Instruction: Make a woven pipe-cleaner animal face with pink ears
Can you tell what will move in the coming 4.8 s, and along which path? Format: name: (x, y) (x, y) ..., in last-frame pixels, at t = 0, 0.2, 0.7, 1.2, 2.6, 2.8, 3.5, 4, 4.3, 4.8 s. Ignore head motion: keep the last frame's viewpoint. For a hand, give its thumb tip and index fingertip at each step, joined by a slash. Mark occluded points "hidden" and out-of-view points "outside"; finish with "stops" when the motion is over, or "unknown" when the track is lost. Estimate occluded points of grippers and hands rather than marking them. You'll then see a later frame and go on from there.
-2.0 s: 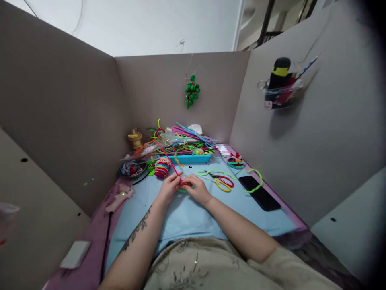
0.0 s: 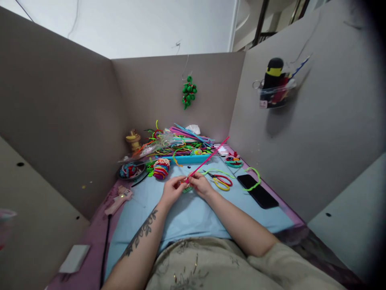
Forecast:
hot pink pipe cleaner: (205, 161) (204, 163) (205, 160) (202, 161) (164, 167) (162, 172) (161, 177) (165, 173) stops
left hand: (187, 184)/(187, 178) (187, 185)/(188, 182) (186, 185)/(188, 184) (188, 182)/(184, 178) (183, 178)/(182, 184) (184, 179)/(184, 182) (183, 181)/(184, 181) (187, 184)/(188, 187) (186, 181)/(188, 182) (185, 180)/(185, 181)

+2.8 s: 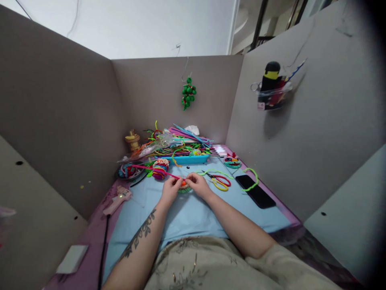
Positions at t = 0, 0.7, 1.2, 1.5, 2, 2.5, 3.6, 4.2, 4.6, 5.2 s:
hot pink pipe cleaner: (162, 172) (161, 177) (164, 174) (163, 177) (164, 176) (173, 166) (168, 174) (171, 172) (168, 175) (169, 171)

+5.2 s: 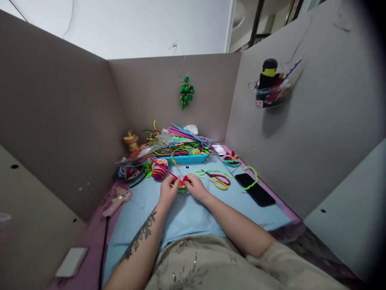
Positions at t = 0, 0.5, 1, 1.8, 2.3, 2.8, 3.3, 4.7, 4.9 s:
hot pink pipe cleaner: (168, 172) (180, 174) (170, 174) (170, 175) (171, 176) (172, 178) stops

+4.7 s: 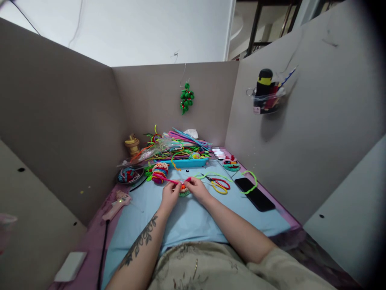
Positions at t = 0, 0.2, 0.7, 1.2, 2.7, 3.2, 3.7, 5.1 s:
hot pink pipe cleaner: (173, 182) (174, 183) (178, 180) (189, 183) (176, 182) (177, 182) (180, 183) (181, 183)
right hand: (184, 182)/(185, 185) (183, 183)/(184, 186) (184, 189)/(183, 191) (187, 191)/(183, 189) (182, 189)/(181, 185) (184, 183)/(185, 184) (187, 180)/(187, 184) (184, 187)/(183, 190)

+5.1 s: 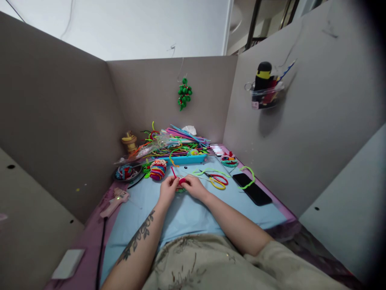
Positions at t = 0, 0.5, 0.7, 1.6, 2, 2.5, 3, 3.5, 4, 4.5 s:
right hand: (182, 184)/(182, 186) (183, 178)/(183, 179) (185, 176)/(185, 178) (184, 177)/(186, 180) (181, 179)/(181, 180) (182, 180)/(182, 183) (182, 178)/(185, 182) (183, 184)/(182, 186) stops

